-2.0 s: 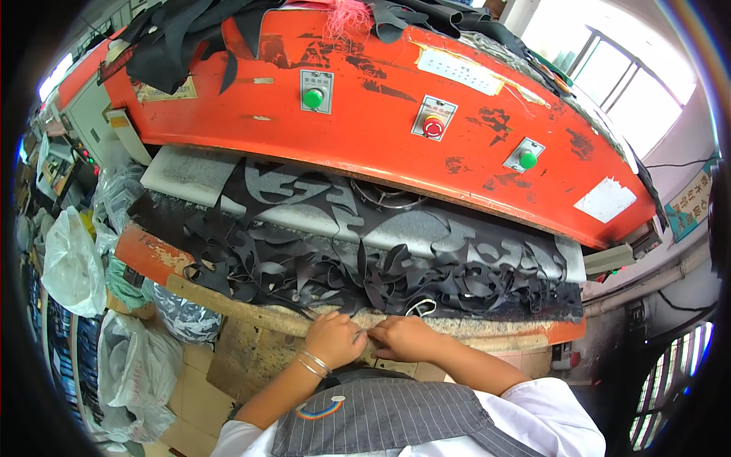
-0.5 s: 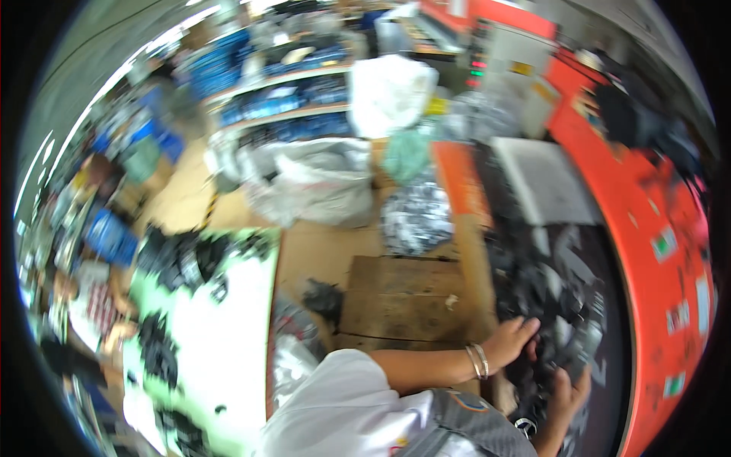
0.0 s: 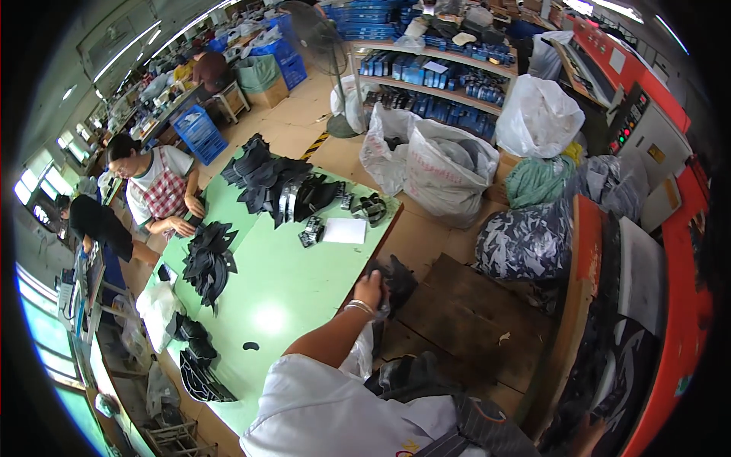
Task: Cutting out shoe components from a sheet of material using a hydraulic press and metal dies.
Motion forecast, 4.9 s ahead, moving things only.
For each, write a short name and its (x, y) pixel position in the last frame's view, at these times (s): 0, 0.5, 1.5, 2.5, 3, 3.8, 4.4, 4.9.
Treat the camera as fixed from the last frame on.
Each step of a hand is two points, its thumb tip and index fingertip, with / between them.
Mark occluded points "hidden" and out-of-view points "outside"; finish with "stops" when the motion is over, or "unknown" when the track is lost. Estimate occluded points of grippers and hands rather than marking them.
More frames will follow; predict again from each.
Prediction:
large arched metal cutting die: hidden hidden (600, 428) (601, 433) (602, 429) (598, 442) (594, 453) (598, 433)
stack of curved black cut pieces: (391, 283) (248, 265) hidden hidden hidden hidden hidden hidden
sliding press table with white cutting board: (611, 343) (611, 343) (611, 343) (611, 343) (592, 433) (572, 432) (559, 443) (553, 445)
left hand: (374, 268)/(383, 281) (305, 261)/(300, 250) (614, 386)/(621, 382) (613, 389)/(615, 385) (613, 390)/(617, 385) (564, 406)/(563, 399) (554, 414)/(555, 402) (620, 407)/(622, 401)
right hand: (585, 416)/(598, 419) (572, 384)/(574, 375) (591, 447)/(586, 449) (570, 455)/outside outside (529, 454)/(533, 456) outside outside

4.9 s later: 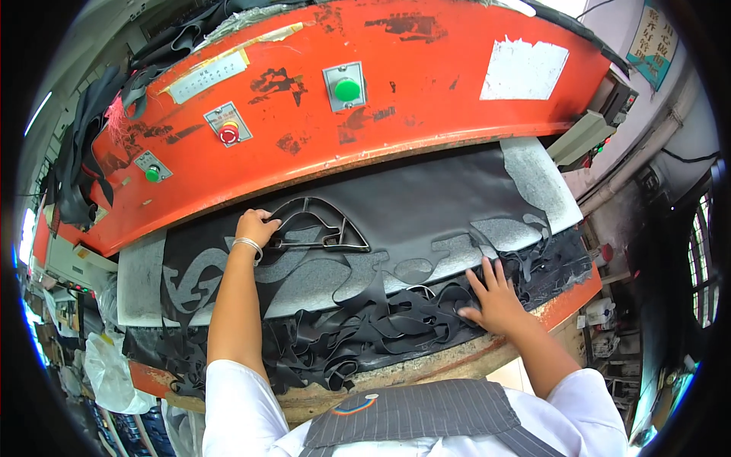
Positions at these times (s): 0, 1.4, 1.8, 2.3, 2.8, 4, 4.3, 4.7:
large arched metal cutting die: (315, 227) (402, 218) (400, 221) (403, 220) (401, 230) (401, 230) (406, 203) (427, 191)
sliding press table with white cutting board: (354, 291) (354, 291) (354, 291) (354, 291) (354, 291) (376, 294) (391, 286) (391, 286)
left hand: (273, 221)/(267, 217) (370, 254)/(366, 244) (366, 255)/(362, 247) (368, 255)/(366, 247) (208, 236)/(214, 236) (410, 394)/(397, 389) (410, 300)/(403, 291) (405, 280)/(395, 259)
right hand: (462, 312)/(473, 270) (420, 258)/(411, 226) (434, 250)/(430, 213) (438, 247)/(446, 228) (424, 236)/(437, 196) (440, 386)/(434, 373) (377, 249)/(368, 241) (396, 198)/(395, 191)

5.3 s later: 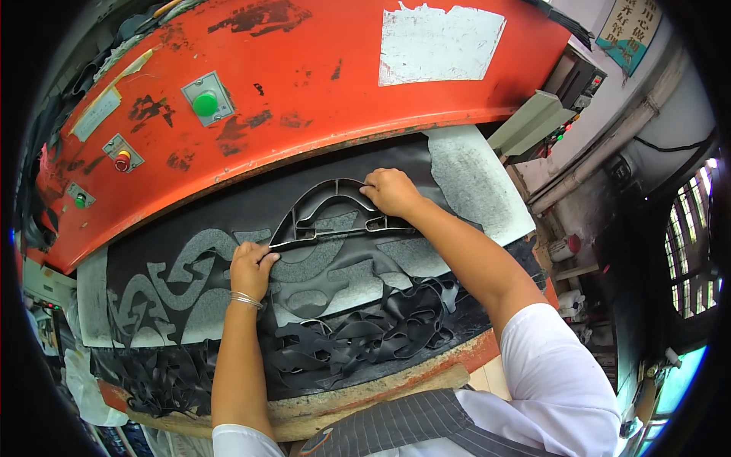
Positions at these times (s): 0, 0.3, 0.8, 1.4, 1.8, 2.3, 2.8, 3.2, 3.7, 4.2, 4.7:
large arched metal cutting die: (337, 215) (340, 211) (330, 211) (359, 251) (359, 251) (359, 251) (359, 251) (344, 224) (350, 332) (287, 381) (325, 385)
stack of curved black cut pieces: hidden hidden hidden hidden hidden hidden hidden hidden hidden (309, 401) (274, 375)
sliding press table with white cutting board: (320, 297) (320, 297) (320, 297) (320, 297) (320, 297) (305, 307) (312, 287) (322, 282) stops
left hand: (277, 259)/(270, 249) (272, 256)/(267, 251) (274, 253)/(269, 250) (102, 269)/(88, 275) (144, 328)/(142, 320) (322, 413)/(320, 407) (323, 408)/(318, 406) (240, 339)/(256, 336) (258, 335)/(302, 332) (268, 399)/(295, 378) (252, 373)/(284, 371)
right hand: (362, 190)/(371, 188) (394, 235)/(397, 196) (399, 242)/(404, 205) (244, 261)/(252, 217) (268, 325)/(278, 307) (355, 411)/(349, 398) (318, 296)/(322, 274) (324, 261)/(321, 256) (356, 407)/(340, 373) (320, 420)/(299, 391) (345, 419)/(333, 375)

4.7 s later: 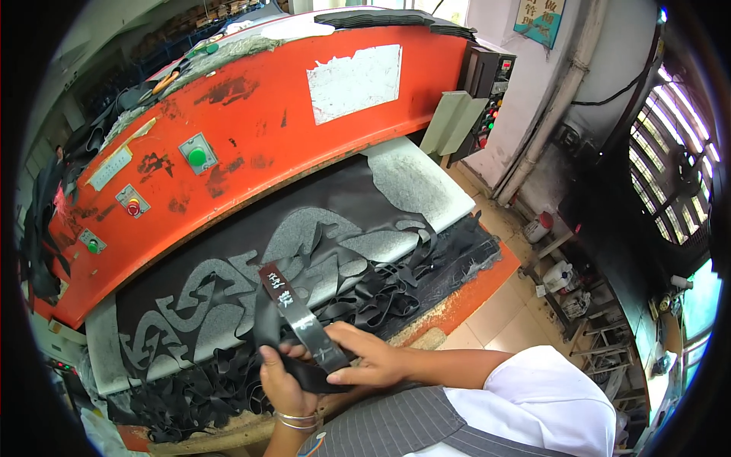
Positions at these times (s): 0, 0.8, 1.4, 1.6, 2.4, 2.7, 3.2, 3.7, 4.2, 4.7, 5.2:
large arched metal cutting die: (304, 322) (360, 181) (355, 181) (355, 188) (363, 184) (363, 188) (371, 206) hidden hidden hidden (368, 204)
stack of curved black cut pieces: (274, 348) (286, 352) (318, 234) (320, 231) (332, 225) (333, 225) (179, 281) (103, 338) (171, 377) (325, 372) (321, 357)
sliding press table with white cutting board: (303, 291) (303, 291) (303, 291) (303, 291) (303, 291) (303, 291) (303, 291) (303, 291) (303, 291) (310, 317) (310, 309)
left hand: (255, 348)/(282, 345) (239, 348)/(252, 340) (328, 230)/(334, 229) (351, 225)/(343, 217) (354, 230)/(349, 224) (358, 231)/(348, 215) (146, 294)/(153, 285) (99, 323)/(103, 321) (162, 372)/(179, 375) (346, 383)/(334, 393) (334, 367)/(349, 378)
right hand: (335, 374)/(317, 333) (349, 219)/(343, 201) (355, 202)/(361, 169) (392, 227)/(391, 192) (394, 229)/(383, 203) (393, 232)/(384, 205) (368, 240)/(372, 207) (229, 260)/(239, 228) (298, 341)/(300, 317) (380, 388)/(374, 367) (360, 245)/(366, 224)

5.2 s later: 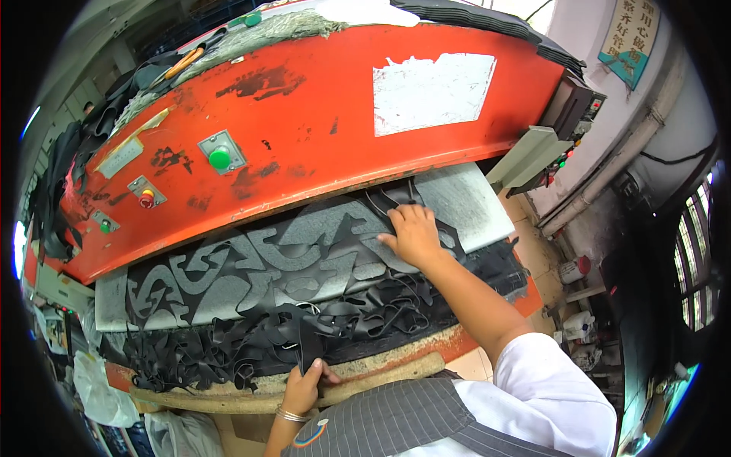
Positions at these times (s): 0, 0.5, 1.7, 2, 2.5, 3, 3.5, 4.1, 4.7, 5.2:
large arched metal cutting die: (394, 203) (396, 187) (290, 448) (324, 443) (304, 417) (289, 394) (278, 375) (212, 370) stops
small oval metal cutting die: (244, 375) (244, 375) hidden hidden hidden hidden hidden (398, 192) (401, 185) (400, 186)
stack of curved black cut pieces: (308, 345) (363, 363) outside outside outside outside hidden hidden hidden hidden
sliding press table with white cutting board: (314, 291) (222, 317) stops
left hand: (318, 359)/(330, 373) (381, 344)/(393, 357) outside outside outside outside outside (204, 365)/(200, 360) (210, 360)/(209, 358) (173, 306)/(165, 295)
right hand: (376, 243)/(388, 223) (393, 220)/(402, 209) outside outside/(329, 456) (239, 341)/(220, 330) (293, 350)/(273, 335) (294, 376)/(311, 374) (398, 193)/(410, 187) (402, 202)/(417, 182) (394, 201)/(415, 178)

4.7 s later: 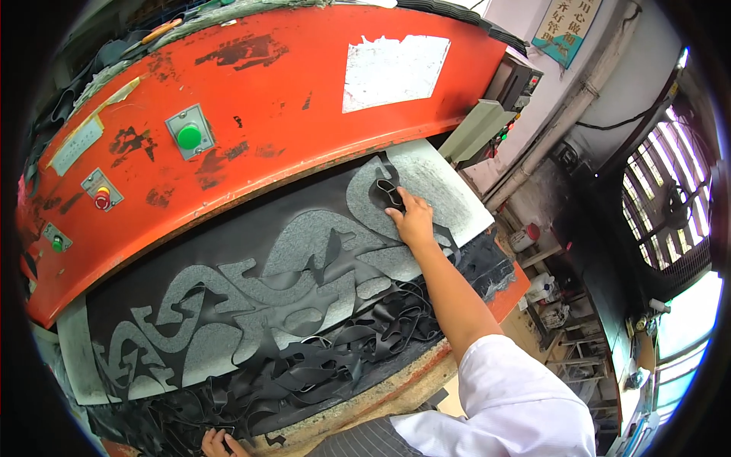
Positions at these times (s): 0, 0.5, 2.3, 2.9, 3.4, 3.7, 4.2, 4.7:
small oval metal cutting die: (388, 194) (396, 195) hidden (505, 193) (187, 348) (118, 400) (123, 394) (115, 394)
left hand: (227, 436)/(221, 431) (159, 383)/(145, 372) (337, 392)/(335, 391) outside (124, 404)/(118, 396) (127, 401)/(107, 388) (126, 399)/(112, 385) (109, 400)/(99, 389)
right hand: (387, 211)/(400, 188) (385, 213)/(405, 185) (213, 198)/(209, 202) (505, 169)/(499, 170) (205, 359)/(178, 343) (127, 401)/(123, 409) (134, 410)/(116, 384) (129, 406)/(109, 377)

